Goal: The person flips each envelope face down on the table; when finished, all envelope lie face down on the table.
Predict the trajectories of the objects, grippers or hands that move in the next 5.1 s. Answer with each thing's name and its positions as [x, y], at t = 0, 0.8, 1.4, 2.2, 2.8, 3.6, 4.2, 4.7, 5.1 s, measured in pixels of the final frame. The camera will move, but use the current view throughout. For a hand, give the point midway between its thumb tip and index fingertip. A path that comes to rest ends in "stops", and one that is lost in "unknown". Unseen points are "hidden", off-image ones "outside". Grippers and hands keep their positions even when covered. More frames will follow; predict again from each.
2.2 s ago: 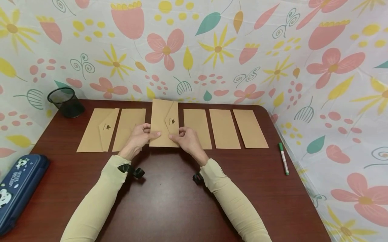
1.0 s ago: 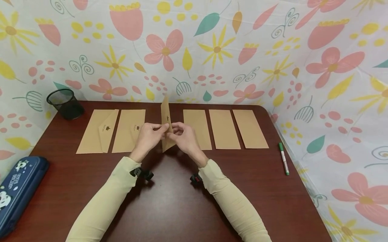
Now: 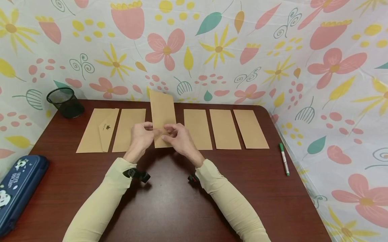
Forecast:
brown paper envelope: [163, 119] [163, 121] [166, 125] [167, 128] stops
left hand: [166, 128] [162, 130] [163, 134] [162, 136] [164, 137] [161, 125] [136, 125] [130, 130] [127, 131]
right hand: [169, 132] [179, 131] [181, 138] [183, 141] [182, 140] [174, 135] [153, 140] [144, 145] [145, 145]

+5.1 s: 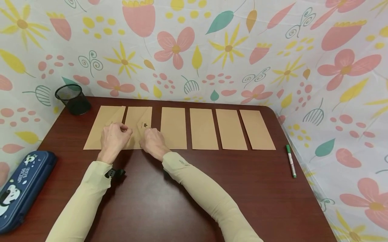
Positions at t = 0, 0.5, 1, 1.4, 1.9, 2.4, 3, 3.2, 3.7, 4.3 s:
brown paper envelope: [136, 127] [136, 127] [138, 124] [139, 123] [137, 122] [139, 120] [141, 120] [142, 119] [141, 116] [135, 112]
left hand: [135, 129] [131, 130] [137, 129] [139, 129] [140, 128] [141, 130] [141, 129] [143, 127] [150, 121] [145, 127]
right hand: [151, 143] [156, 143] [160, 142] [161, 140] [155, 132] [157, 131] [155, 131] [155, 130] [148, 128] [141, 130]

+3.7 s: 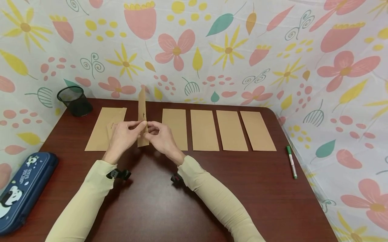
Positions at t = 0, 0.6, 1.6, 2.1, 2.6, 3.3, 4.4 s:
brown paper envelope: [142, 117] [136, 113] [140, 118] [140, 124] [142, 127] stops
left hand: [151, 122] [146, 128] [138, 128] [138, 131] [140, 134] [140, 136] [125, 124]
right hand: [149, 129] [142, 131] [157, 130] [160, 135] [160, 139] [159, 137] [144, 136]

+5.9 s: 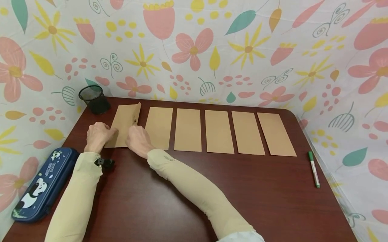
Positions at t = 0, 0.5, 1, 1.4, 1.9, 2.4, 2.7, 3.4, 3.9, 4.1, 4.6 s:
brown paper envelope: [122, 126] [124, 122] [123, 120] [125, 119] [126, 117] [128, 116] [128, 112] [128, 110] [125, 110] [125, 111] [126, 119]
left hand: [119, 134] [121, 127] [121, 124] [122, 124] [125, 126] [135, 116] [136, 115] [125, 115] [120, 116] [119, 119] [118, 126]
right hand: [138, 138] [144, 131] [144, 129] [143, 125] [140, 127] [137, 124] [133, 124] [132, 120] [140, 123] [140, 124] [141, 133]

